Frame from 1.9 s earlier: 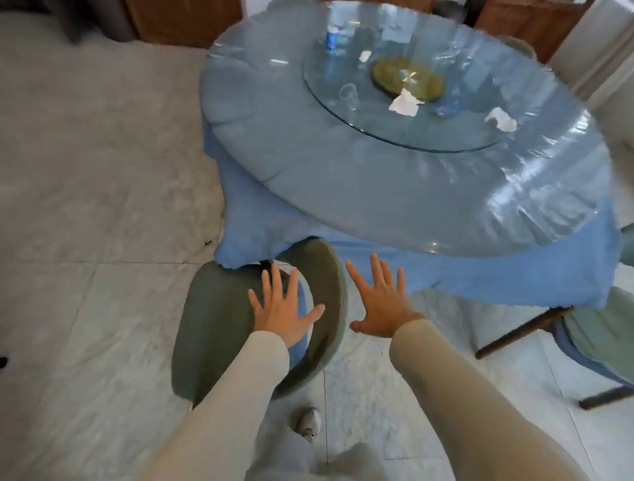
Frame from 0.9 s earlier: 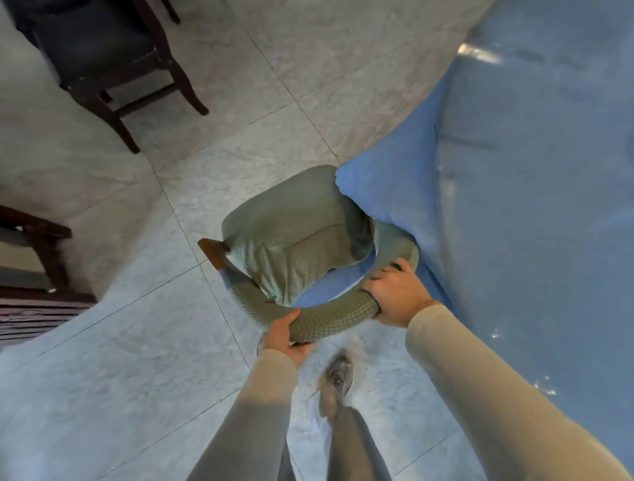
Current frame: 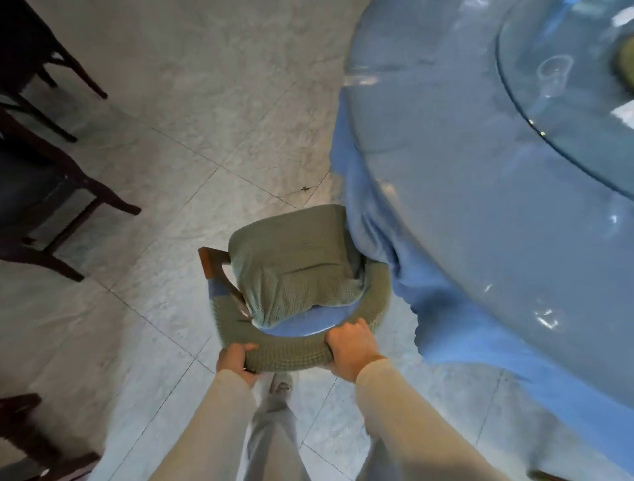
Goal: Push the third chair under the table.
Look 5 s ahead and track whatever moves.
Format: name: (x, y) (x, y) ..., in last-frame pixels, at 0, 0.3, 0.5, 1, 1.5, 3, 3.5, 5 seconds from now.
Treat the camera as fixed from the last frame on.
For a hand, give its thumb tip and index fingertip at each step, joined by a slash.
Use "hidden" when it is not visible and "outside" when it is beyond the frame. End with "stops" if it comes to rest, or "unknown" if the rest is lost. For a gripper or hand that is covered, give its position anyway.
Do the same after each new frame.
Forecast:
green cushioned wooden armchair: (294, 288) (283, 280) (284, 280) (268, 280) (248, 246) (257, 177) (298, 143) (311, 117)
left hand: (255, 355)/(247, 341) (220, 319)/(217, 307) (211, 299)/(208, 286) (197, 267)/(201, 255) (194, 212)/(201, 203) (228, 194)/(236, 181) (289, 159)/(322, 118) (346, 144)/(386, 103)
right hand: (324, 356)/(336, 351) (273, 352)/(283, 345) (240, 347)/(259, 341) (200, 322)/(213, 328) (168, 258)/(180, 264) (233, 202)/(250, 200) (294, 165)/(325, 139) (349, 148)/(391, 151)

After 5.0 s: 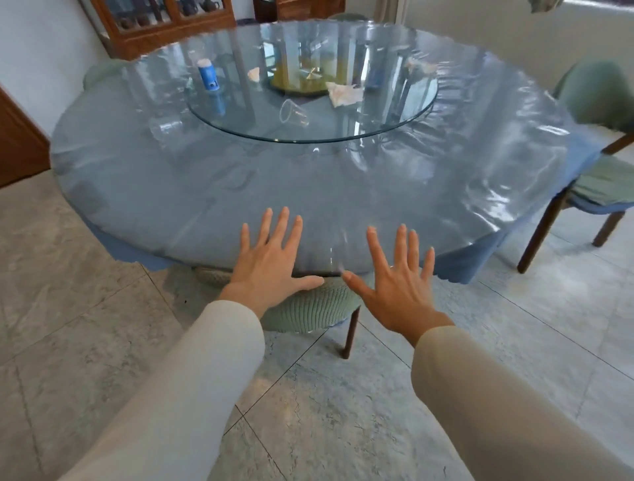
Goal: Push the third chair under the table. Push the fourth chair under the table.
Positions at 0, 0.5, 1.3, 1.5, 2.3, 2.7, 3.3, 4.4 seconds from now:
left hand: (325, 276)/(297, 212) outside outside outside outside outside outside outside
right hand: (346, 270)/(374, 224) outside unknown

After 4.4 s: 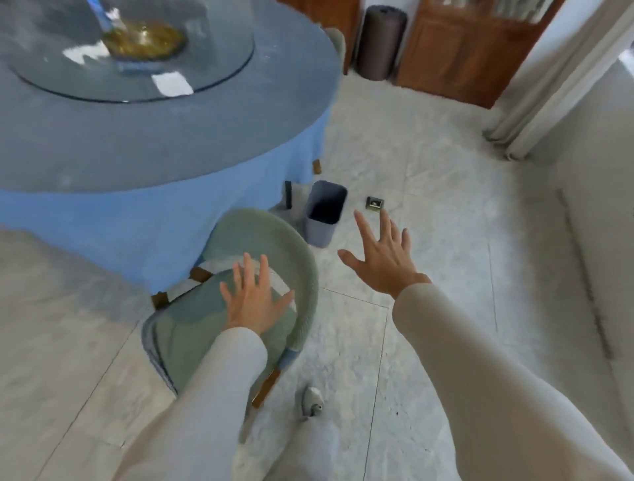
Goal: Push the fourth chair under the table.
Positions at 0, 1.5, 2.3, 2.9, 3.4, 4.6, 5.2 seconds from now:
green cushioned wooden armchair: (233, 303) (245, 317) (134, 389) outside outside (54, 405) (79, 253)
left hand: (293, 288)/(262, 254) (245, 393)/(246, 402) (59, 438)/(53, 439) outside outside (62, 465)/(38, 465) (87, 298)/(76, 292)
right hand: (341, 248)/(359, 210) (276, 255)/(268, 231) (184, 394)/(181, 404) outside outside (85, 458)/(100, 448) (109, 292)/(115, 250)

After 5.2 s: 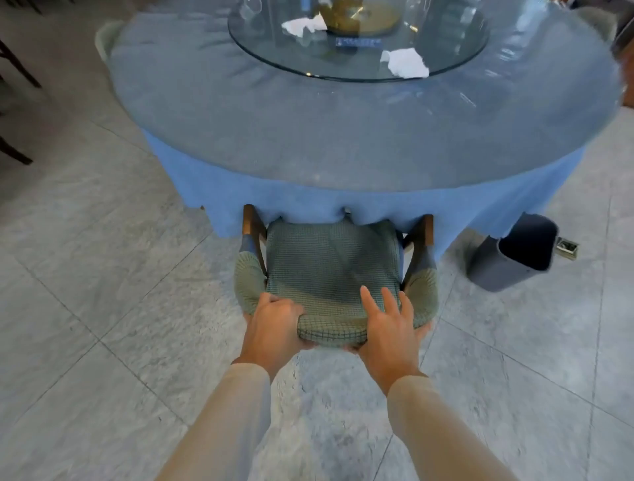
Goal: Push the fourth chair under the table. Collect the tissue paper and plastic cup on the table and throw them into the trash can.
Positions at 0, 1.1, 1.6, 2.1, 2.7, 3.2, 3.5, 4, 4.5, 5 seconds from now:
green cushioned wooden armchair: (335, 280) (353, 187) (364, 148) (364, 148) (364, 148) hidden hidden hidden hidden hidden
crumpled white tissue: (405, 62) (405, 62) (405, 62) (405, 62) (405, 62) (405, 62) (405, 62) (369, 66) (260, 2) (250, 1)
left hand: (322, 341)/(305, 327) (345, 221)/(326, 164) outside outside outside outside (333, 20)/(329, 19) (314, 31)/(312, 33) outside outside
right hand: (349, 340)/(365, 281) (355, 228)/(382, 170) outside outside outside (408, 16)/outside (403, 50)/(415, 32) (374, 59)/(372, 63) outside (268, 6)/(270, 8)

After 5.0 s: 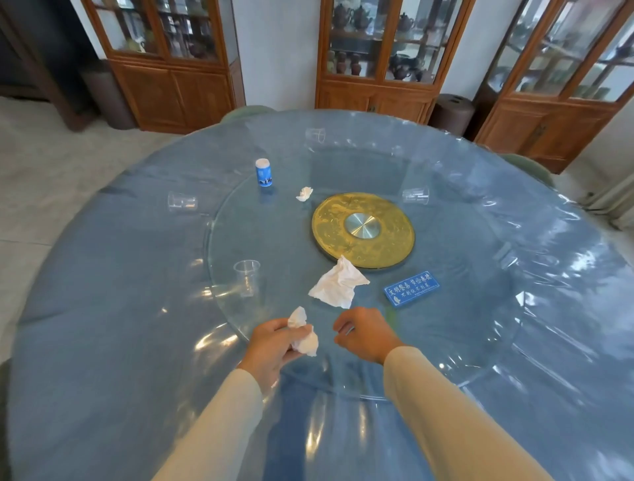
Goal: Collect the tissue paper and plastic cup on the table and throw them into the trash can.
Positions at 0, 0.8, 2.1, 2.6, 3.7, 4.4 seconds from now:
crumpled white tissue: (303, 333) (272, 332) (111, 346) (93, 321) outside (10, 152)
clear plastic cup: (247, 277) (247, 277) (247, 277) (245, 274) (23, 219) (79, 163)
left hand: (311, 331)/(307, 329) (281, 322)/(279, 320) (103, 348)/(107, 342) (88, 315)/(93, 309) outside outside/(3, 143)
right hand: (339, 338)/(336, 332) (333, 292)/(337, 284) (114, 348)/(147, 325) (225, 285)/(262, 269) outside/(30, 226) (49, 168)/(85, 170)

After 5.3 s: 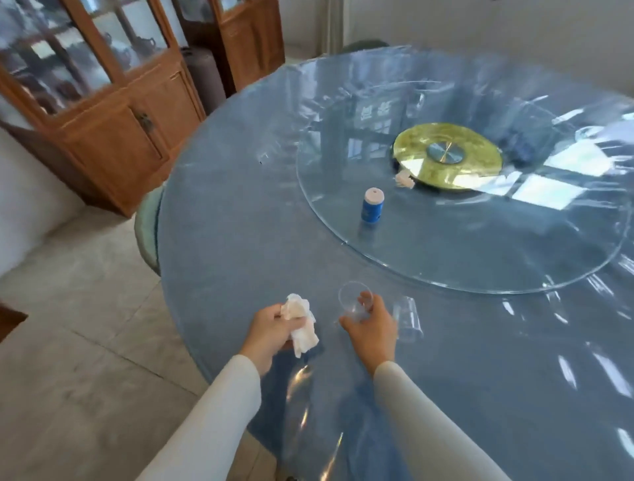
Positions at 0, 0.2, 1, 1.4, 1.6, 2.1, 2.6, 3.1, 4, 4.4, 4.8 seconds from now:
crumpled white tissue: (299, 323) (304, 328) (306, 317) (310, 308) (303, 309) (285, 315) (313, 298) (328, 248) (355, 181) (360, 167) (357, 139)
small white tissue wad: (404, 180) (404, 180) (404, 180) (404, 180) (404, 180) (404, 180) (404, 180) (404, 180) (401, 183) (390, 163) (368, 143)
clear plastic cup: (355, 299) (355, 316) (353, 318) (353, 318) (353, 318) (348, 311) (396, 285) (399, 290) stops
clear plastic cup: (407, 318) (407, 318) (406, 313) (369, 298) (356, 309) (349, 308) (397, 283) (400, 288) stops
left hand: (303, 323)/(303, 317) (307, 325)/(307, 320) (312, 315)/(311, 307) (316, 308)/(314, 296) (309, 307)/(307, 297) (289, 314)/(287, 306) (316, 296)/(316, 289) (331, 247)/(333, 242) (356, 181)/(358, 177) (364, 165)/(363, 162) (363, 143)/(372, 138)
right hand: (341, 321)/(357, 301) (340, 328)/(357, 315) (391, 329)/(420, 314) (365, 315)/(388, 281) (346, 322)/(364, 285) (336, 322)/(354, 294) (378, 289)/(405, 278) (393, 244)/(428, 233) (403, 182)/(405, 184) (388, 164)/(392, 165) (364, 144)/(374, 142)

